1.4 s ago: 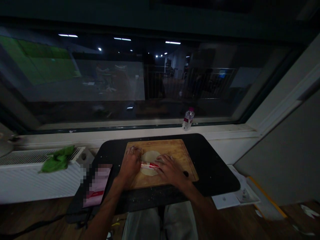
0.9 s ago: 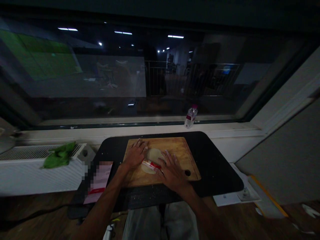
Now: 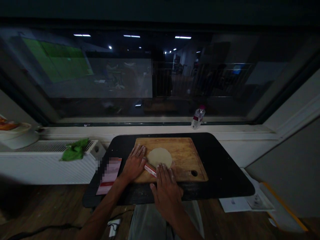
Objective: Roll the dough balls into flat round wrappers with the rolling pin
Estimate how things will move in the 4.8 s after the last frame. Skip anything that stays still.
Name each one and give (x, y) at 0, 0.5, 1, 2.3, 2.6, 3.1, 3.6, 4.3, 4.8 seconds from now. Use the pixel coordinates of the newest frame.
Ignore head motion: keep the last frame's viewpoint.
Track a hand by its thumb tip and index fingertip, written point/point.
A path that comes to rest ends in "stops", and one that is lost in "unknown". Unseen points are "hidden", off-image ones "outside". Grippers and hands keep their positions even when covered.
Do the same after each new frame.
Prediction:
rolling pin with red and white label: (150, 171) (156, 167) (154, 168) (158, 161) (160, 160) (161, 162) (163, 167) (165, 171) (162, 164)
left hand: (144, 157)/(147, 148) (153, 149)/(155, 142) (156, 149)/(159, 140) (148, 151)/(148, 152) (150, 152)/(149, 151) (149, 158)/(146, 148) (153, 166)/(148, 155) (157, 175)/(155, 162) (153, 157)/(153, 149)
right hand: (152, 183)/(156, 164) (159, 174)/(161, 159) (152, 181)/(158, 164) (171, 162)/(165, 158) (170, 153)/(165, 153) (168, 150)/(165, 142) (171, 154)/(168, 145) (178, 164)/(176, 153) (173, 153)/(172, 145)

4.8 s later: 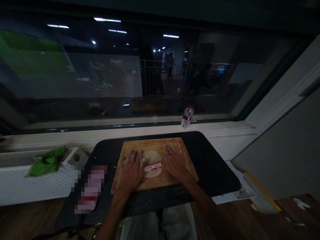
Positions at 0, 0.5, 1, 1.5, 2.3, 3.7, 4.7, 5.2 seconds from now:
rolling pin with red and white label: (153, 167) (152, 166) (153, 170) (161, 162) (154, 160) (155, 171) (154, 159) (153, 155)
flat round dough wrapper: (151, 163) (151, 164) (151, 162) (158, 167) (155, 164) (155, 165) (155, 163) (155, 161)
left hand: (143, 161)/(143, 152) (142, 161)/(143, 152) (147, 162)/(145, 154) (168, 172)/(164, 150) (143, 152)/(145, 146) (144, 172)/(145, 161) (144, 152)/(144, 144) (143, 146)/(144, 140)
right hand: (164, 155)/(163, 146) (164, 156)/(163, 147) (163, 172)/(162, 165) (170, 164)/(167, 159) (167, 158)/(164, 157) (169, 167)/(167, 155) (162, 149)/(162, 141) (161, 144)/(162, 137)

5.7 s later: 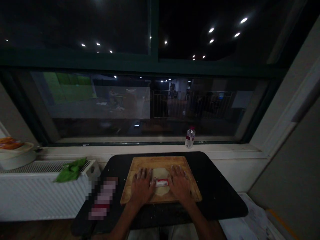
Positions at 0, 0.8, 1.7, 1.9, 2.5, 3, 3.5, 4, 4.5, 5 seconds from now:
rolling pin with red and white label: (160, 183) (160, 178) (159, 185) (160, 189) (159, 182) (159, 179) (161, 189) (160, 187) (160, 187) (161, 194)
left hand: (153, 178)/(151, 169) (150, 170)/(149, 161) (147, 178)/(150, 169) (147, 186)/(148, 174) (150, 174)/(152, 166) (151, 171)/(150, 163) (152, 191)/(153, 178) (156, 192)/(153, 175) (155, 192)/(155, 175) (152, 200)/(156, 185)
right hand: (170, 175)/(171, 166) (170, 172)/(169, 161) (171, 182)/(172, 170) (171, 189)/(171, 175) (169, 174)/(169, 166) (169, 170)/(168, 162) (172, 187)/(171, 175) (168, 191)/(169, 174) (166, 193)/(166, 177) (167, 204)/(168, 186)

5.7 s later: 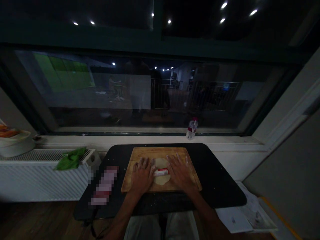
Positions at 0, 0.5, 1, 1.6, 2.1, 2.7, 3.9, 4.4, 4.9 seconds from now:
rolling pin with red and white label: (160, 173) (159, 168) (161, 177) (160, 173) (157, 164) (159, 169) (160, 176) (159, 167) (159, 162)
left hand: (153, 169)/(154, 160) (151, 161)/(151, 154) (151, 171)/(152, 164) (150, 169)/(152, 160) (149, 152)/(150, 147) (150, 157)/(149, 149) (150, 175)/(150, 163) (153, 156)/(150, 149) (153, 146)/(152, 146)
right hand: (170, 168)/(167, 159) (166, 157)/(165, 150) (171, 179)/(170, 168) (169, 169)/(167, 160) (165, 152)/(164, 144) (167, 160)/(165, 149) (169, 173)/(169, 161) (166, 156)/(167, 147) (166, 144)/(165, 142)

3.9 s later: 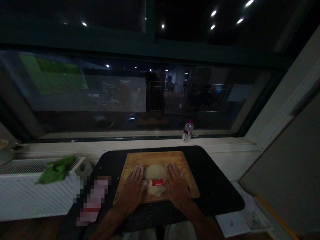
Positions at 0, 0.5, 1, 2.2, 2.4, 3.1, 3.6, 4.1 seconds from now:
rolling pin with red and white label: (155, 183) (155, 173) (155, 167) (156, 178) (158, 177) (159, 177) (152, 177) (152, 177)
left hand: (146, 182)/(145, 169) (148, 161)/(145, 154) (148, 150)/(147, 150) (147, 176)/(146, 166) (154, 182)/(149, 168) (159, 192)/(159, 164) (144, 169)/(148, 161) (142, 168)/(143, 163)
right hand: (165, 179)/(165, 165) (162, 160)/(162, 150) (162, 148)/(161, 146) (165, 170)/(164, 163) (164, 180)/(161, 172) (169, 179)/(163, 174) (163, 178)/(160, 175) (161, 168)/(159, 166)

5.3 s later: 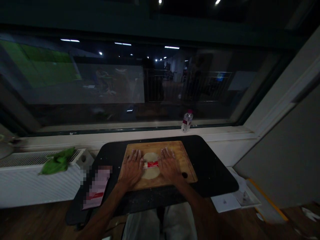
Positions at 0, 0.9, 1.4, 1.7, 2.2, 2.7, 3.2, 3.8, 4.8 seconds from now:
rolling pin with red and white label: (150, 165) (151, 174) (150, 165) (149, 159) (151, 164) (152, 169) (150, 175) (151, 169) (151, 165)
flat round dough wrapper: (150, 166) (151, 165) (150, 167) (150, 169) (151, 167) (151, 167) (151, 166) (151, 166) (158, 165)
left hand: (142, 160)/(142, 151) (139, 177)/(143, 166) (138, 157)/(140, 149) (139, 149)/(141, 147) (140, 154)/(138, 146) (139, 162)/(140, 152) (138, 169)/(139, 158) (140, 164)/(139, 155) (162, 173)/(154, 154)
right hand: (159, 158)/(160, 150) (163, 181)/(163, 166) (160, 159)/(159, 154) (160, 152)/(158, 143) (160, 156)/(160, 148) (162, 163)/(162, 155) (162, 174)/(162, 161) (160, 163)/(160, 154) (164, 158)/(159, 155)

